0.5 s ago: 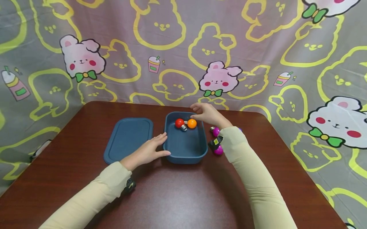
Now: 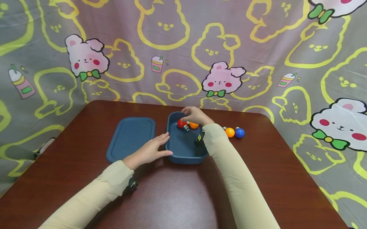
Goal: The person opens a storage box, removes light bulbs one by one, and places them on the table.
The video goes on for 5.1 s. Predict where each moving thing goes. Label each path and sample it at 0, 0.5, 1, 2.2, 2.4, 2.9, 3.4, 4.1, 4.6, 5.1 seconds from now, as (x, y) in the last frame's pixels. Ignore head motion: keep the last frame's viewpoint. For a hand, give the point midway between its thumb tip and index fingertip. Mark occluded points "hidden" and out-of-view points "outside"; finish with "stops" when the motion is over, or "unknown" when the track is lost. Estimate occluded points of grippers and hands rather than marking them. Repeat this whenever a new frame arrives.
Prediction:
red light bulb: (182, 125) (182, 123) (181, 130) (228, 124) (233, 129) (239, 139) (236, 143) (233, 144) stops
right hand: (181, 117) (177, 122) (177, 128) (226, 123) (232, 127) (239, 137) (235, 142) (232, 143) (231, 140) (228, 141)

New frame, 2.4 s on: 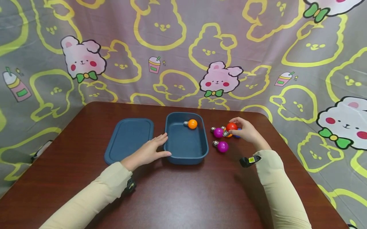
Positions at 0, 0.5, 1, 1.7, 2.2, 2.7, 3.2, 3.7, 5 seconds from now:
red light bulb: (231, 129) (236, 138) (234, 143) (231, 143) (230, 144) (231, 142) stops
right hand: (229, 127) (237, 137) (233, 142) (230, 142) stops

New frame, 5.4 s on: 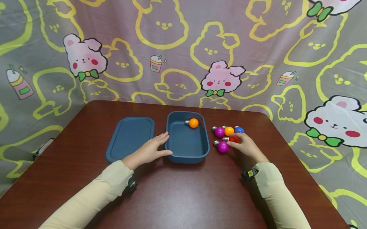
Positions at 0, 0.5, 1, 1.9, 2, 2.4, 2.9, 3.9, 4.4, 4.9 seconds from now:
orange light bulb: (193, 123) (193, 123) (193, 123) (193, 123) (193, 123) (193, 123) (193, 123) (189, 126) (191, 122) (209, 114)
right hand: (229, 140) (230, 139) (230, 139) (234, 125) (233, 119) (218, 105) (194, 108) (186, 125) (188, 121) (207, 112)

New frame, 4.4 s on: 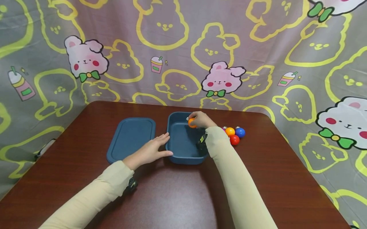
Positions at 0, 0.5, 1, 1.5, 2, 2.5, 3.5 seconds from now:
orange light bulb: (192, 123) (210, 114) (233, 121) (246, 134) (247, 143) stops
right hand: (189, 122) (208, 113) (231, 120) (245, 132) (245, 141) stops

